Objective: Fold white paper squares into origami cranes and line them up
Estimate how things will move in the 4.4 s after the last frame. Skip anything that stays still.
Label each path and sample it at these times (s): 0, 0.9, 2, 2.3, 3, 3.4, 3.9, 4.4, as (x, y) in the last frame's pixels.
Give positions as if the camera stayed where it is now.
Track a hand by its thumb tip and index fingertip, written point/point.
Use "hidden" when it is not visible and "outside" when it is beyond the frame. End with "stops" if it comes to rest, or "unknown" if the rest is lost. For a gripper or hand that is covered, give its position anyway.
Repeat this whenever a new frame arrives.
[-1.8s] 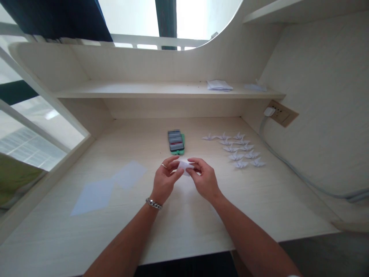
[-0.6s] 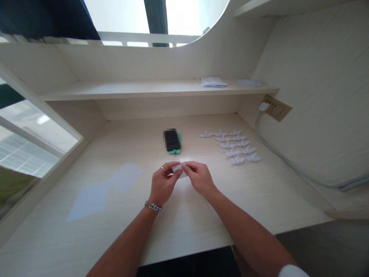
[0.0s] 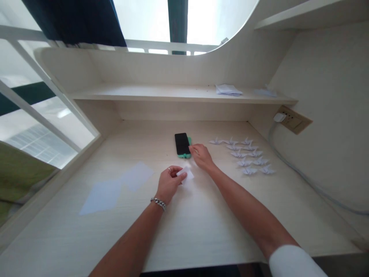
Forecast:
partly folded white paper square: (186, 175) (190, 174) (194, 173) (194, 172) (191, 181) (194, 174) (194, 178) (193, 178)
left hand: (189, 174)/(183, 171) (192, 175)/(189, 168) (195, 177)/(192, 184) (195, 177)/(191, 183) (184, 168)/(181, 172) (198, 181)/(190, 181) (197, 180)/(188, 188) (197, 180)/(190, 185)
right hand: (190, 148)/(187, 150) (193, 172)/(189, 171) (195, 169)/(195, 172) (192, 175)/(195, 175) (190, 183)/(193, 176) (195, 175)/(197, 170) (195, 173)/(196, 174) (194, 174)/(195, 175)

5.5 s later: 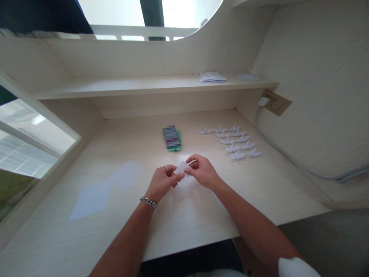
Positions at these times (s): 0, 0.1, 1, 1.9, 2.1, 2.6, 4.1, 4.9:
left hand: (185, 174)/(182, 176) (186, 176)/(183, 177) (180, 166)/(178, 169) (180, 165)/(176, 170) (181, 166)/(178, 170) (180, 169)/(177, 160) (182, 169)/(178, 171) (182, 170)/(179, 167)
right hand: (185, 170)/(186, 164) (185, 171)/(186, 164) (180, 165)/(183, 171) (192, 154)/(193, 158) (183, 163)/(187, 167) (183, 167)/(183, 168) (186, 159)/(187, 165) (184, 165)/(184, 168)

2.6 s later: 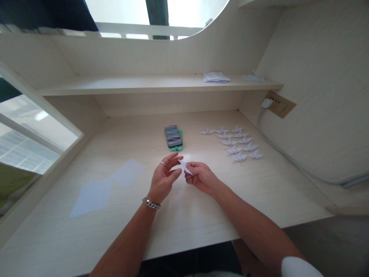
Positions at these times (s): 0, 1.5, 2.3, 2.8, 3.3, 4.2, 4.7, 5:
partly folded white paper square: (186, 167) (183, 169) (187, 170) (184, 176) (183, 179) (182, 175) stops
left hand: (183, 169)/(179, 160) (184, 169)/(180, 171) (184, 170)/(181, 167) (184, 173)/(182, 173) (180, 175)/(180, 174) (183, 171)/(180, 167) stops
right hand: (185, 167)/(185, 168) (189, 159)/(189, 165) (186, 165)/(186, 168) (183, 173)/(182, 174) (186, 175)/(182, 171) (184, 173)/(181, 171) stops

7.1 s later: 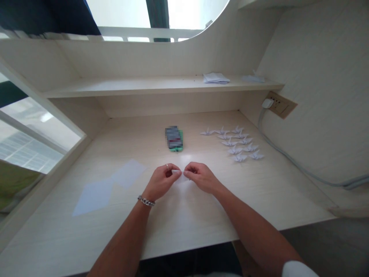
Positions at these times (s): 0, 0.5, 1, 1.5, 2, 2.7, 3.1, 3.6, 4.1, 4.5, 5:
partly folded white paper square: (181, 176) (187, 164) (181, 172) (184, 173) (183, 176) (183, 177) (183, 179) (181, 175) stops
left hand: (181, 172)/(181, 174) (173, 168)/(173, 171) (187, 175)/(184, 175) (187, 173)/(185, 171) (185, 173)/(183, 172) (182, 176)/(182, 177) (185, 178)/(185, 178) (179, 171)/(181, 164) (184, 173)/(182, 168) (183, 172)/(182, 168) (181, 169)/(178, 163)
right hand: (185, 173)/(185, 176) (190, 167)/(192, 170) (185, 168)/(186, 166) (183, 173)/(186, 171) (185, 172)/(185, 170) (188, 173)/(185, 170) (184, 173)/(185, 175) (184, 172)/(185, 172) (181, 172)/(184, 175) stops

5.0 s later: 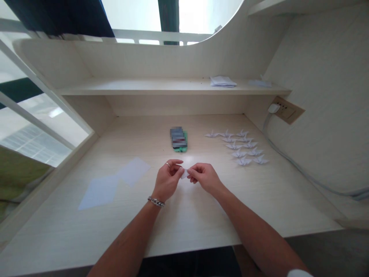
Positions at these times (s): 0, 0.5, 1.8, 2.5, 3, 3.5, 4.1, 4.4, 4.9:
partly folded white paper square: (184, 174) (183, 171) (182, 171) (183, 170) (188, 180) (189, 171) (185, 166) (187, 165) (191, 166)
left hand: (185, 169)/(183, 163) (185, 167)/(184, 169) (181, 168)/(181, 170) (179, 167)/(179, 169) (186, 177)/(187, 182) (190, 178)/(193, 169) (186, 165)/(187, 168) (186, 165)/(186, 168) (188, 168)/(187, 164)
right hand: (186, 170)/(188, 175) (190, 164)/(189, 171) (192, 170)/(191, 174) (193, 169)/(192, 171) (194, 173)/(194, 175) (195, 166)/(196, 168) (185, 173)/(187, 155) (192, 163)/(189, 158) (195, 163)/(192, 165)

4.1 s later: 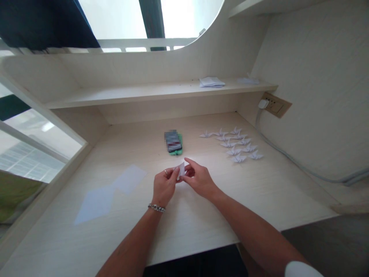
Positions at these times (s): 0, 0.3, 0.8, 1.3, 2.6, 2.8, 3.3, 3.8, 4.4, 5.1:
partly folded white paper square: (181, 169) (183, 168) (187, 169) (184, 173) (183, 177) (181, 180) (182, 175) (181, 172) (179, 173) (178, 173)
left hand: (182, 169)/(183, 171) (182, 168)/(183, 171) (184, 171)/(183, 167) (179, 170)/(180, 169) (184, 181)/(181, 172) (182, 178)/(183, 176) (182, 176)/(184, 172) (180, 173)/(181, 168) (182, 172)/(181, 166) (182, 169)/(181, 167)
right hand: (181, 177)/(183, 158) (188, 166)/(185, 161) (190, 165)/(188, 168) (189, 167)/(185, 169) (186, 170)/(186, 171) (184, 174)/(183, 174) (185, 175)/(183, 170) (188, 167)/(185, 164) (185, 170)/(182, 171) (185, 166)/(182, 169)

